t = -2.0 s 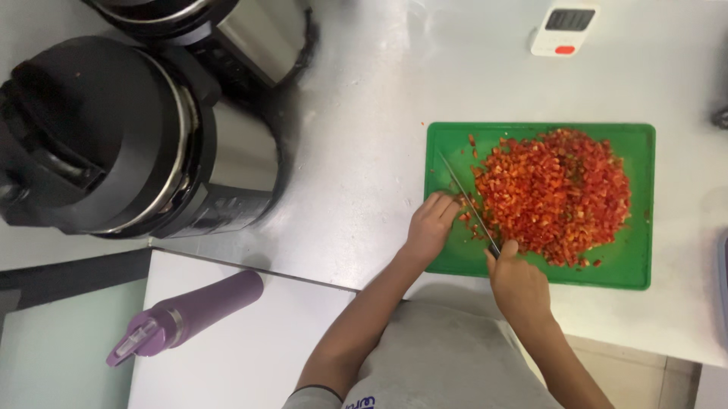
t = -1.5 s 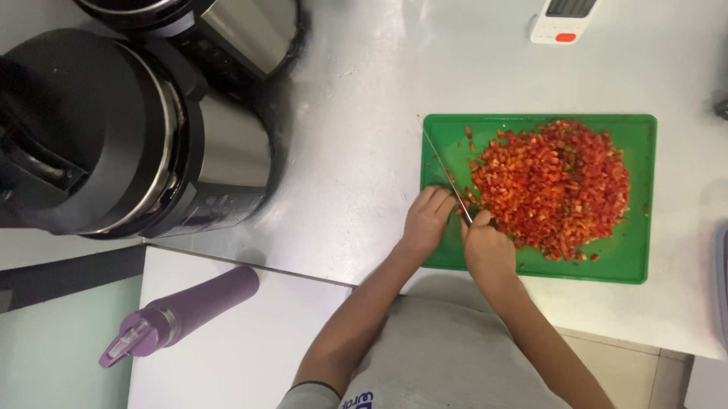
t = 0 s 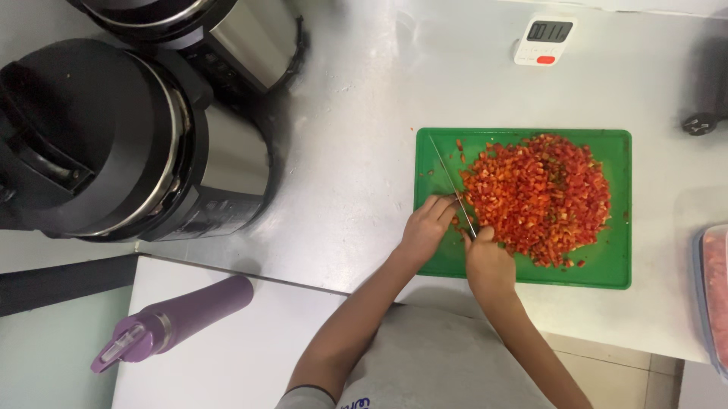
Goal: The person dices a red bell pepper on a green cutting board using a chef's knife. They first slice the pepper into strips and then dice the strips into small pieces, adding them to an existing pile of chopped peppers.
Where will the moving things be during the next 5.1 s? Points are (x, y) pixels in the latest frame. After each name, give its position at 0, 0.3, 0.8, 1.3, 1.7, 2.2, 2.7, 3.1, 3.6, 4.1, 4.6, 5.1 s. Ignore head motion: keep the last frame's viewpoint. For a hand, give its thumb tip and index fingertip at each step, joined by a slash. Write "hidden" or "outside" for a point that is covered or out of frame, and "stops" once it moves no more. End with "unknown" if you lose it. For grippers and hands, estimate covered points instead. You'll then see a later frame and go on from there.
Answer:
chef's knife with black handle: (457, 195) (467, 191) (451, 190) (467, 215) (443, 186) (459, 216) (451, 194) (460, 217) (467, 221) (463, 219) (468, 207) (467, 215)
right hand: (463, 237)/(483, 243) (471, 234)/(491, 238) (460, 232)/(480, 235) (479, 263)/(501, 267) (453, 224)/(473, 226) (476, 261)/(497, 263) (461, 237)/(479, 239) (477, 261)/(498, 264) (483, 264)/(505, 267) (477, 257)/(499, 262) (478, 251)/(499, 255) (479, 263)/(501, 268)

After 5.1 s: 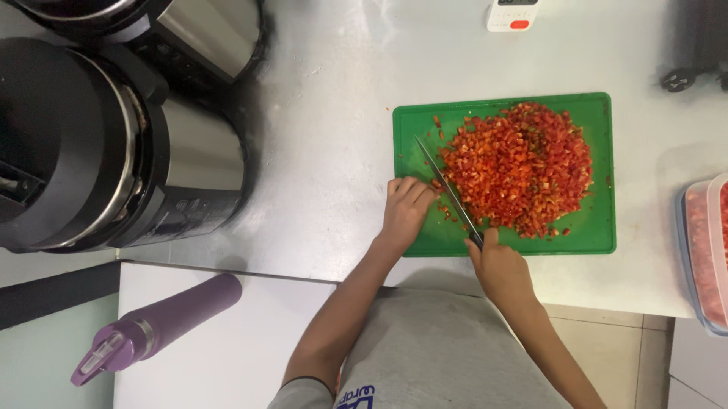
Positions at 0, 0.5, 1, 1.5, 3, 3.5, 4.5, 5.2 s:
chef's knife with black handle: (453, 195) (443, 196) (452, 204) (455, 204) (449, 169) (475, 192) (466, 179) (490, 166)
bunch of red bell pepper strips: (435, 186) (435, 192) (438, 192) (440, 191) (449, 183) (456, 179) (461, 181) (430, 183)
left hand: (435, 198)/(437, 193) (433, 205)/(439, 195) (431, 200)/(437, 194) (438, 201)/(444, 193) (442, 186)/(446, 183) (454, 187)/(456, 179) (458, 189)/(460, 186) (431, 189)/(428, 177)
right hand: (467, 243)/(489, 247) (459, 241)/(481, 244) (467, 249)/(489, 253) (471, 253)/(492, 259) (453, 217)/(471, 223) (479, 240)/(499, 244) (472, 227)/(493, 233) (491, 220)/(505, 225)

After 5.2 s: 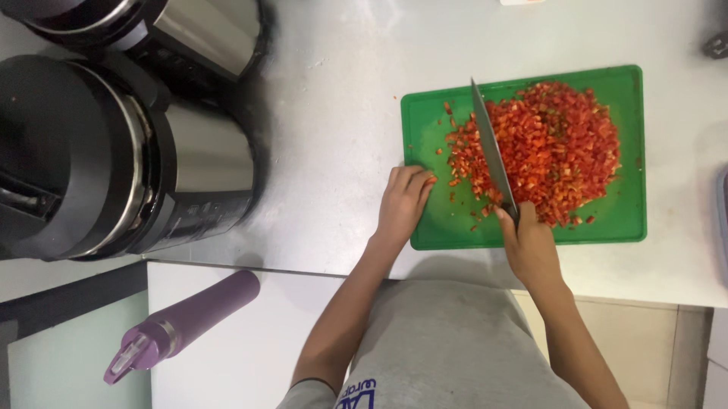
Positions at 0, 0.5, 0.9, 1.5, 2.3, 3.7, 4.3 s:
chef's knife with black handle: (495, 159) (457, 188) (449, 171) (448, 184) (444, 168) (472, 181) (459, 187)
bunch of red bell pepper strips: (431, 181) (444, 180) (445, 184) (440, 182) (437, 185) (455, 183) (445, 184)
left hand: (432, 187)/(429, 175) (443, 188)/(444, 176) (442, 191)/(443, 181) (435, 200)/(442, 184) (433, 199)/(437, 184) (437, 196)/(450, 185) (447, 189)/(447, 184)
right hand: (498, 216)/(513, 220) (473, 234)/(493, 238) (463, 218)/(482, 220) (462, 227)/(483, 230) (458, 212)/(479, 214) (482, 228)/(505, 231) (467, 236)/(486, 244)

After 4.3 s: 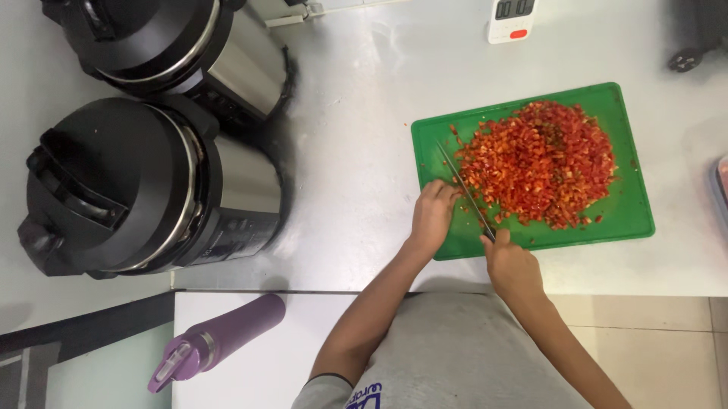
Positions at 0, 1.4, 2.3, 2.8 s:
chef's knife with black handle: (470, 197) (456, 179) (467, 188) (476, 186)
left hand: (459, 198)/(458, 193) (455, 196)/(457, 194) (455, 193)/(458, 187) (485, 230)/(520, 216)
right hand: (483, 242)/(502, 249) (470, 217)/(488, 222) (479, 222)/(498, 226) (504, 244)/(523, 231)

